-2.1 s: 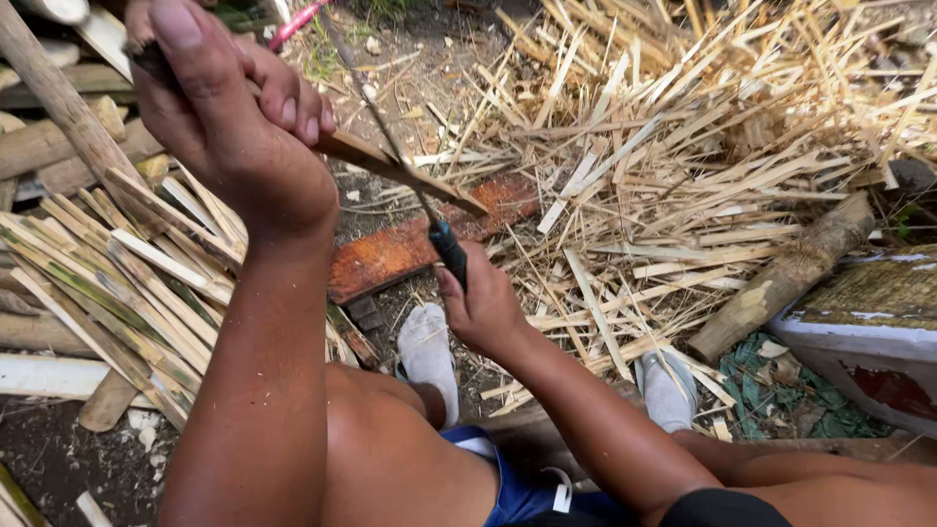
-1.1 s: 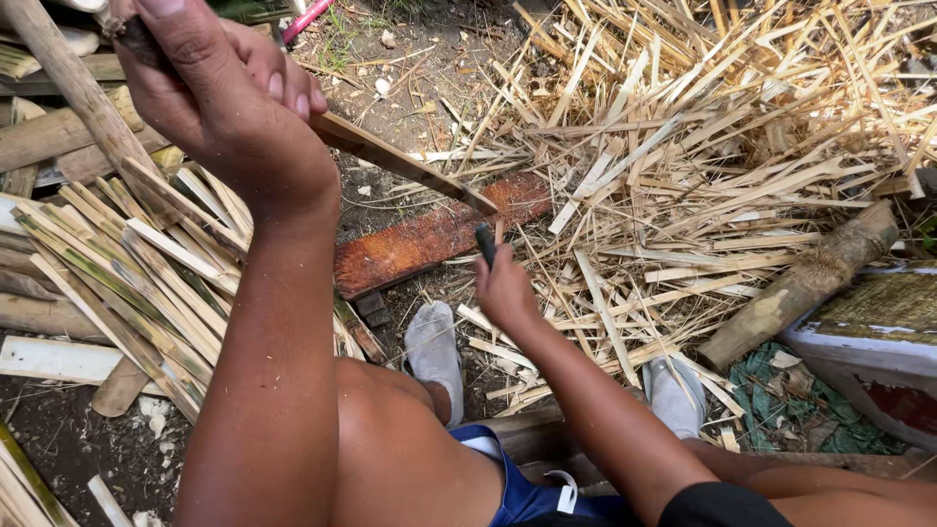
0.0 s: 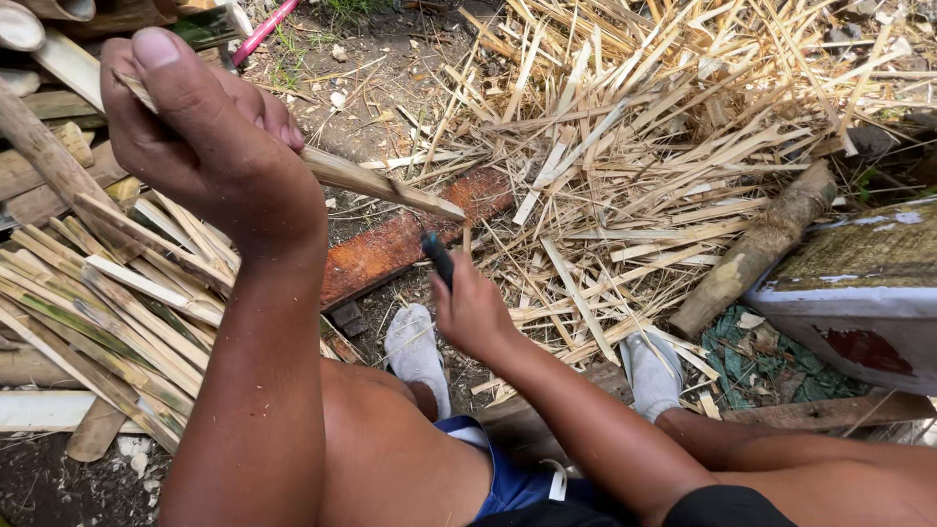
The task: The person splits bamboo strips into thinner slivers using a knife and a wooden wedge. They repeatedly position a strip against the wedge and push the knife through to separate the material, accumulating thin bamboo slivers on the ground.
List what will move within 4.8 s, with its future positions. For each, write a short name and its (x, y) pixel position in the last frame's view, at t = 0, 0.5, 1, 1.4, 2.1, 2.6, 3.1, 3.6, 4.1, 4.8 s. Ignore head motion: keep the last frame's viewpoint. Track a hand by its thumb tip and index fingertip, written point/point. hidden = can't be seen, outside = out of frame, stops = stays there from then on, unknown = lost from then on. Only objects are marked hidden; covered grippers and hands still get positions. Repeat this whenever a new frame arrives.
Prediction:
machete with dark handle: (403, 198) (424, 176) (438, 190) (470, 200) (397, 209) (426, 222) (421, 222) (386, 202) (479, 254) (437, 199)
tan bamboo strip: (322, 167) (314, 161) (305, 169) (305, 165) (302, 154) (307, 162) (294, 162) (282, 159) (259, 167) (315, 143)
left hand: (141, 51)/(207, 101) (114, 52)/(164, 89) (98, 71)/(154, 114) (92, 51)/(158, 108) (64, 85)/(133, 113) (90, 85)/(146, 128) (83, 63)/(139, 132) (118, 74)/(151, 140) (72, 56)/(128, 121) (141, 67)/(235, 93)
right hand: (437, 280)/(449, 260) (459, 255)/(476, 251) (467, 261)/(483, 259) (487, 254)/(500, 255) (446, 287)/(453, 267) (461, 292)/(465, 283) (457, 284)/(463, 271) (459, 291)/(463, 273) (491, 304)/(500, 296) (460, 262)/(472, 257)

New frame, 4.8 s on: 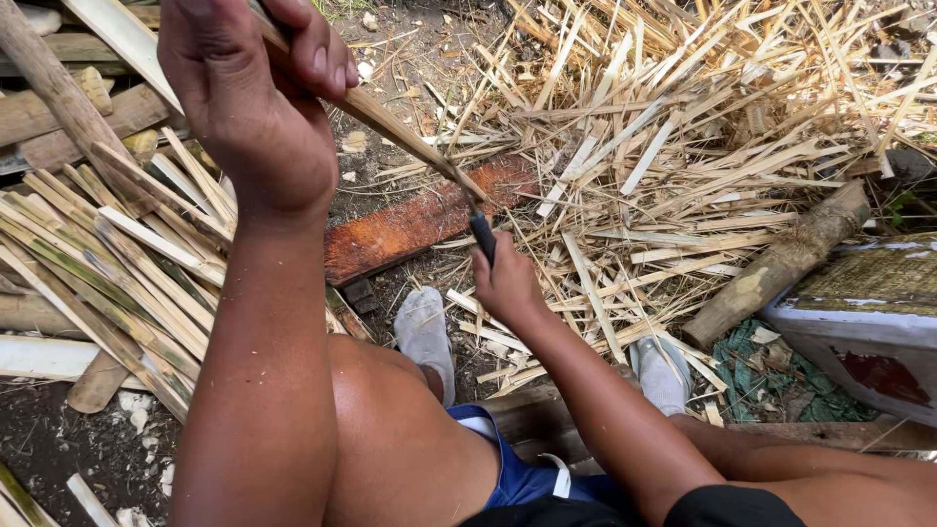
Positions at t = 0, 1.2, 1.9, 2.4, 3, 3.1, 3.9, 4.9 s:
machete with dark handle: (461, 183) (433, 201) (459, 190) (476, 214) (474, 213) (482, 213) (486, 216) (607, 207)
tan bamboo strip: (366, 111) (350, 129) (340, 134) (358, 135) (294, 153) (225, 198) hidden hidden
green-skinned bamboo strip: (319, 251) (319, 251) (319, 251) (319, 251) (319, 251) (319, 251) (233, 224) (246, 111)
left hand: (200, 9)/(287, 50) (177, 32)/(238, 62) (154, 18)/(204, 46) outside (341, 170)/(342, 167) (243, 209)/(236, 199) (306, 289)/(281, 287) (274, 99)/(274, 81)
right hand: (479, 250)/(490, 246) (461, 261)/(472, 245) (463, 245)/(475, 244) (492, 270)/(507, 263) (518, 311)/(527, 311) (515, 313)/(524, 314) (521, 316)/(530, 320) (590, 275)/(594, 289)

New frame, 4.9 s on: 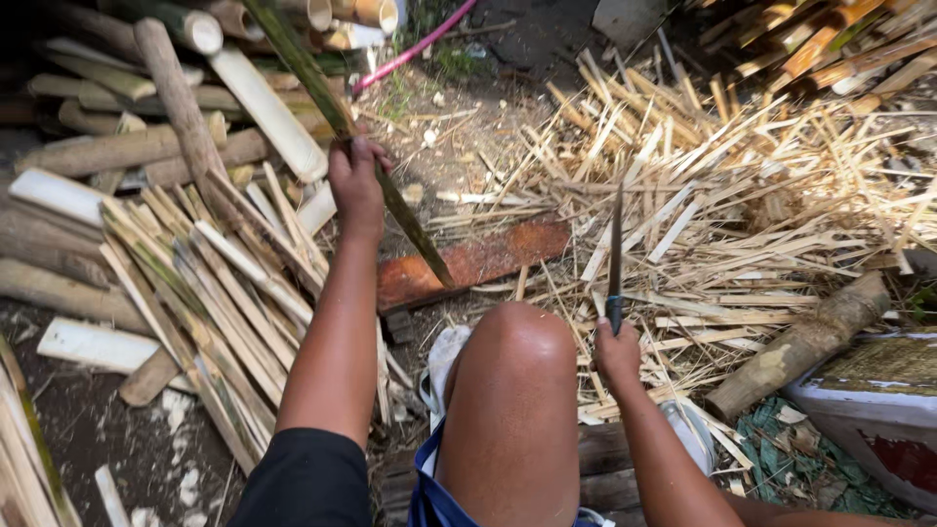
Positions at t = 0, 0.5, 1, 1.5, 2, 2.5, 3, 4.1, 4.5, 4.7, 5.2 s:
machete with dark handle: (616, 256) (608, 236) (544, 148) (590, 144) (500, 172) (506, 183) (501, 180) (471, 226) (521, 251) (541, 263) (544, 123)
green-skinned bamboo strip: (346, 135) (448, 99) (456, 146) (489, 151) (494, 151) (478, 133) (433, 146) (379, 157) (402, 141) (416, 124) (493, 133)
left hand: (358, 136)/(358, 126) (453, 57)/(459, 68) (379, 22)/(419, 59) (411, 47)/(441, 46) (425, 44)/(448, 42) (407, 29)/(431, 19) (324, 38)/(346, 33) (248, 59)/(286, 88) (298, 8)/(308, 34) (336, 7)/(335, 4) (441, 34)/(462, 65)
right hand: (599, 317)/(602, 331) (598, 309)/(602, 317) (563, 294)/(573, 261) (565, 290)/(571, 272) (523, 270)/(534, 273) (514, 252)/(529, 240) (507, 247)/(519, 256) (507, 271)/(510, 259) (534, 300)/(546, 299) (547, 325)/(561, 319) (565, 268)/(561, 248)

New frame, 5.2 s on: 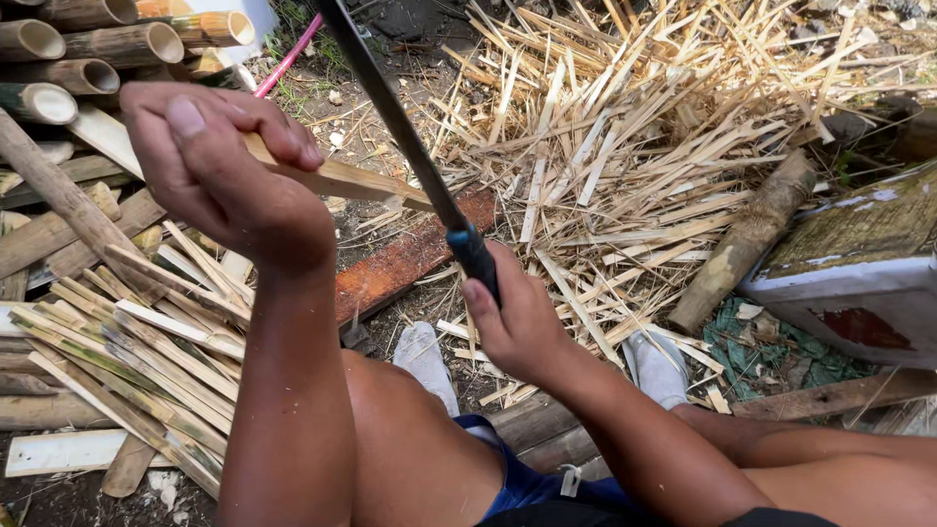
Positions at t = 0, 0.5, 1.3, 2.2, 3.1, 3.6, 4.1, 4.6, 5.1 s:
machete with dark handle: (403, 135) (372, 145) (432, 182) (446, 219) (410, 133) (393, 228) (369, 188) (400, 201) (417, 203)
green-skinned bamboo strip: (329, 177) (333, 182) (340, 179) (289, 166) (372, 207) (353, 218) (307, 180) (323, 186) (288, 168)
left hand: (176, 107)/(234, 127) (174, 124)/(232, 148) (155, 124)/(207, 147) (79, 102)/(141, 126) (204, 97)/(219, 98) (192, 104)/(210, 107) (168, 116)/(188, 110) (173, 118)/(194, 114) (109, 105)/(155, 102)
right hand: (470, 287)/(466, 261) (445, 278)/(455, 256) (462, 255)/(479, 257) (476, 273)/(488, 262) (456, 284)/(467, 269) (438, 274)/(446, 262) (449, 275)/(465, 270) (460, 266)/(478, 269) (456, 261)/(475, 262)

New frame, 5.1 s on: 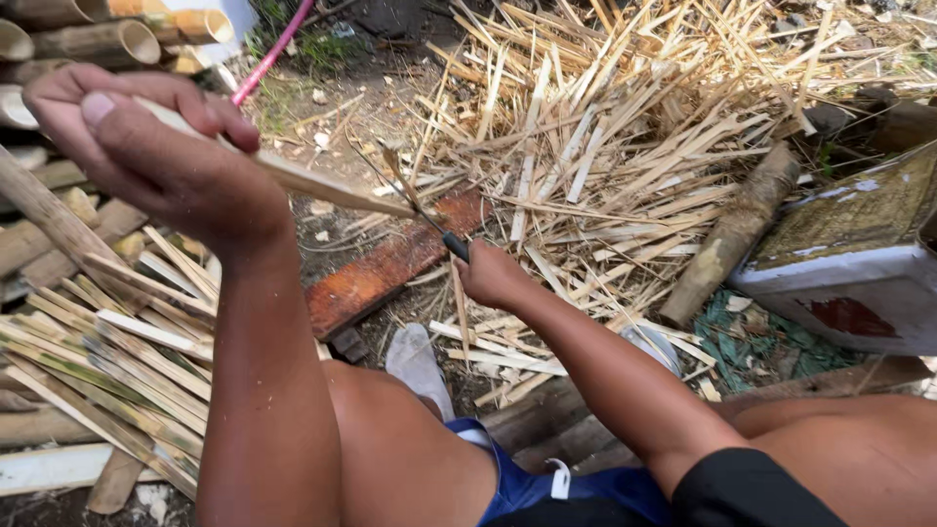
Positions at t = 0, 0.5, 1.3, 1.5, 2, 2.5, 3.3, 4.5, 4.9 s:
machete with dark handle: (413, 202) (311, 186) (419, 203) (375, 235) (415, 237) (468, 248) (410, 223) (463, 228) (460, 241)
green-skinned bamboo strip: (278, 170) (276, 185) (253, 211) (261, 214) (265, 218) (297, 190) (294, 196) (255, 222) (241, 220)
left hand: (103, 113)/(147, 108) (118, 128)/(171, 170) (87, 185)/(112, 222) (101, 198)/(122, 232) (81, 196)/(108, 227) (95, 158)/(157, 175) (123, 167)/(174, 178) (35, 239)/(109, 237) (9, 216)/(90, 211)
right hand: (452, 260)/(471, 260) (424, 277)/(433, 263) (451, 257)/(466, 258) (423, 278)/(433, 266) (446, 281)/(452, 265) (492, 297)/(502, 284) (433, 291)/(449, 276) (464, 282)/(477, 279) (481, 292)/(491, 287)

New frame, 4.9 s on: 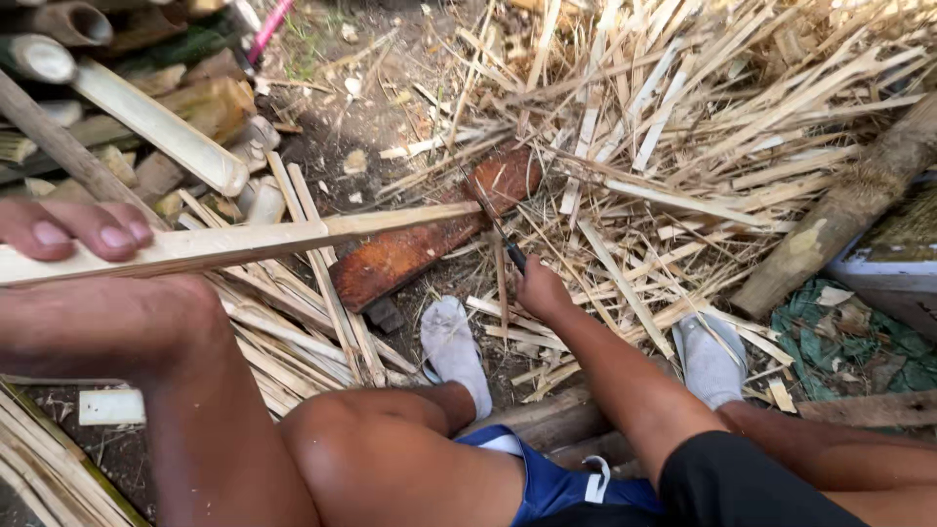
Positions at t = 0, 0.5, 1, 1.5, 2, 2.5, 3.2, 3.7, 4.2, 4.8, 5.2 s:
machete with dark handle: (492, 214) (501, 240) (362, 263) (423, 237) (483, 232) (479, 233) (488, 233) (330, 202) (407, 195) (481, 236) (321, 202)
green-skinned bamboo strip: (227, 246) (222, 254) (222, 249) (228, 258) (212, 261) (218, 251) (208, 248) (207, 238) (183, 229) (176, 214) (169, 245)
left hand: outside/(49, 262) outside/(6, 244) outside/(57, 266) outside/(70, 282) outside/(63, 274) outside/(73, 286) outside/(79, 250) outside/(103, 203) outside/(55, 206) outside/(12, 207) outside/(10, 210)
right hand: (513, 271)/(525, 265) (531, 302)/(544, 289) (440, 330)/(450, 316) (446, 282)/(462, 282) (487, 272)/(500, 276) (483, 271)/(498, 275) (503, 278)/(516, 285) (427, 319)/(444, 308) (444, 277)/(464, 279) (494, 277)/(506, 278) (422, 309)/(440, 299)

